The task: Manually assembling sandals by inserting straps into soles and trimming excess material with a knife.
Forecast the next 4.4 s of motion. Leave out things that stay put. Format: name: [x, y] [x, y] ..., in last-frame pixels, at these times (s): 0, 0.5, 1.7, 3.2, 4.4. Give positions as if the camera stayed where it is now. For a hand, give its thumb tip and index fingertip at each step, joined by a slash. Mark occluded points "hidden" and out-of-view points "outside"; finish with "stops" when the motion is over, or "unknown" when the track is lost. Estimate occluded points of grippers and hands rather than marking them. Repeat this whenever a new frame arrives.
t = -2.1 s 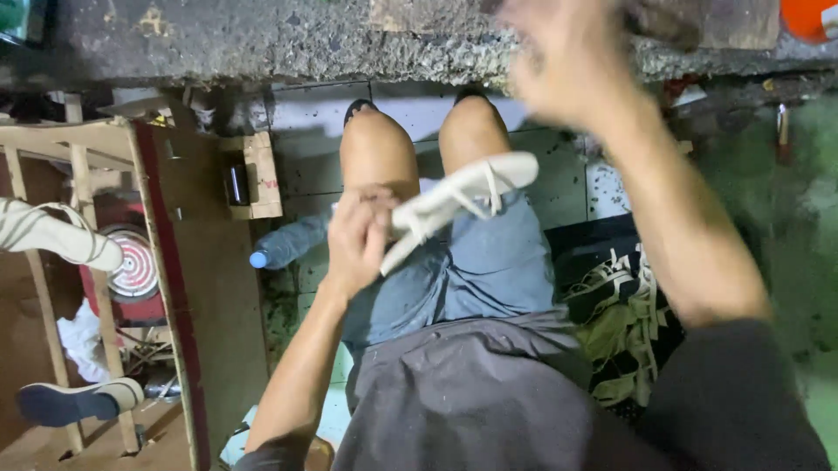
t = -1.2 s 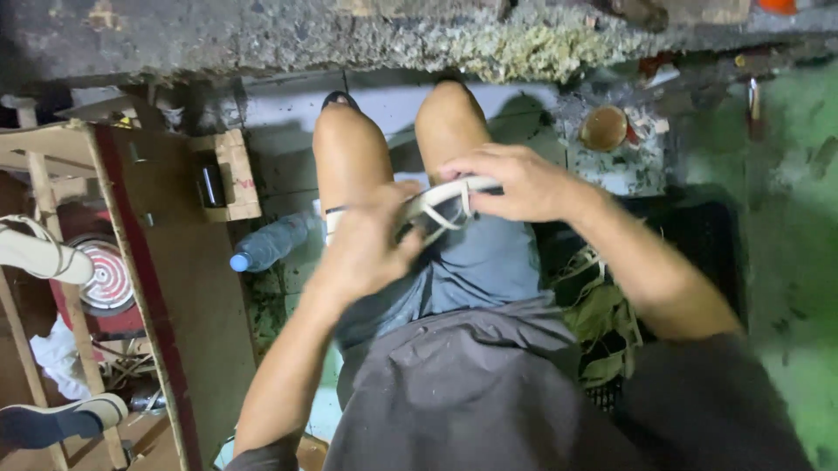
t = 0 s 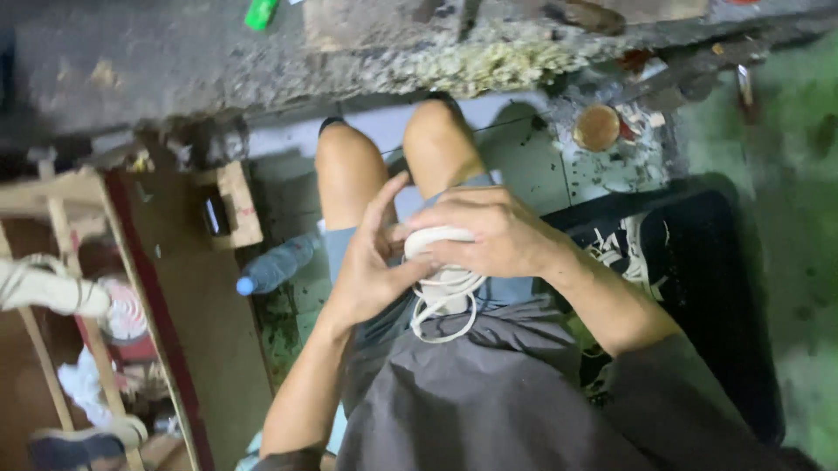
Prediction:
cream strappy heeled sandal: [441, 264] [400, 279] [378, 245] [368, 166] [401, 210]
left hand: [436, 270]/[400, 176] [380, 280]/[339, 208] [355, 248]/[353, 235] [365, 213]/[368, 202] [388, 215]/[380, 203]
right hand: [421, 245]/[415, 224] [362, 266]/[361, 247] [388, 249]/[398, 227] [398, 239]/[391, 218] [423, 200]/[418, 181]

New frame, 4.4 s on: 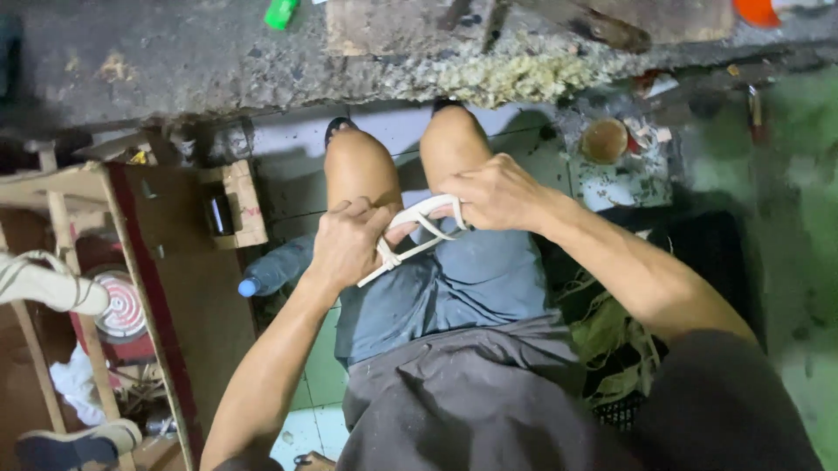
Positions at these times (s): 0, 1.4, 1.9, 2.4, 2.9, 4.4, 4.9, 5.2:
cream strappy heeled sandal: [416, 220] [357, 150] [437, 234] [418, 228] [424, 241] stops
small white sticker sheet: outside outside outside outside [396, 165] [405, 188] [413, 177] [412, 174]
left hand: [405, 226]/[397, 213] [346, 176]/[349, 157] [340, 139]/[342, 140] outside [405, 171]/[388, 132] [420, 180]/[373, 112] [431, 162]/[389, 88] [432, 149]/[398, 74]
right hand: [441, 211]/[437, 192] [415, 161]/[402, 177] [405, 165]/[392, 137] [414, 151]/[418, 138] [419, 141]/[411, 124] [440, 162]/[433, 172] [443, 151]/[447, 162] [453, 134]/[449, 138]

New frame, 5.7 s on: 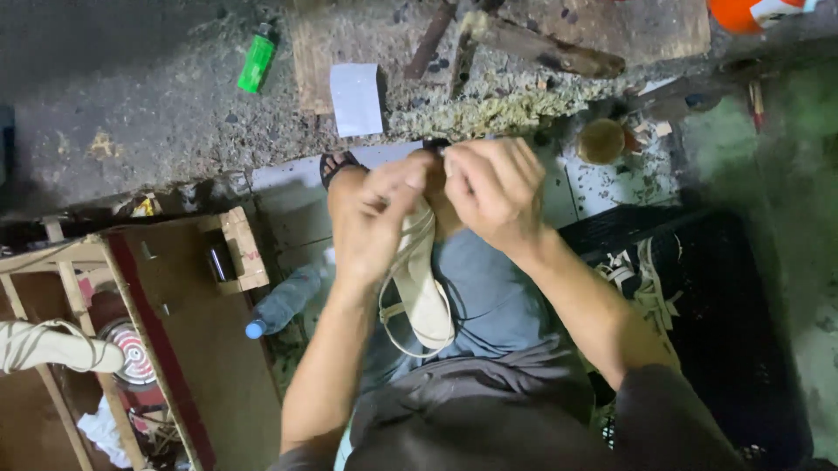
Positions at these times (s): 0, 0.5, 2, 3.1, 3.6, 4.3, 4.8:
cream strappy heeled sandal: [418, 275] [418, 275] [400, 226] [356, 238] [345, 248] [409, 308] [406, 256]
left hand: [417, 174]/[426, 166] [399, 209]/[414, 195] [405, 267]/[394, 239] [332, 248]/[352, 251] [298, 274]/[374, 223] [345, 296]/[447, 295] [329, 283]/[376, 252]
right hand: [453, 159]/[443, 153] [423, 201]/[426, 157] [424, 262]/[423, 239] [457, 269]/[436, 249] [418, 337]/[434, 333] [431, 233]/[425, 213] [476, 177]/[480, 163]

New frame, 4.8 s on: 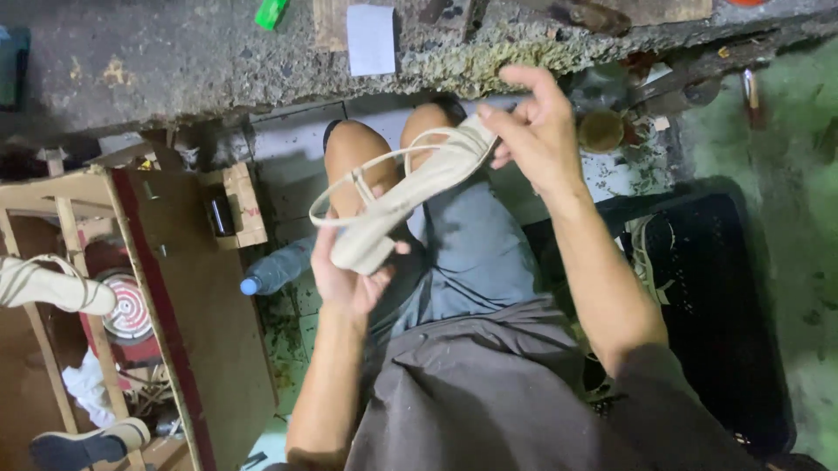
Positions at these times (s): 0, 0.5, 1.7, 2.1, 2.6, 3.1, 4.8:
cream strappy heeled sandal: [412, 190] [409, 199] [214, 30] [156, 16] stops
black sole with cream heel: [89, 444] [89, 444] [89, 444] [89, 444] [59, 457] [48, 362] outside
left hand: [335, 212]/[382, 189] [331, 208]/[383, 206] [217, 72]/[224, 63] [161, 151]/[157, 139] [97, 376]/[64, 394] [102, 345]/[108, 344] [309, 244]/[300, 225]
right hand: [487, 112]/[491, 100] [491, 123]/[499, 123] [484, 217]/[475, 219] [444, 188]/[443, 192] [426, 202]/[422, 202] [406, 207]/[405, 205] unknown

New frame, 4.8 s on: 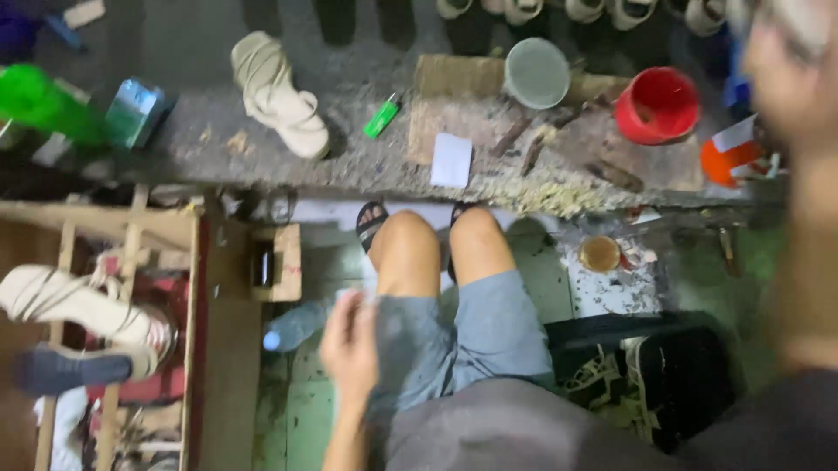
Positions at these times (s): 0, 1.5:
black sole with cream heel: [81, 368] [52, 378]
left hand: [362, 317]/[356, 298] [77, 327]/[80, 331]

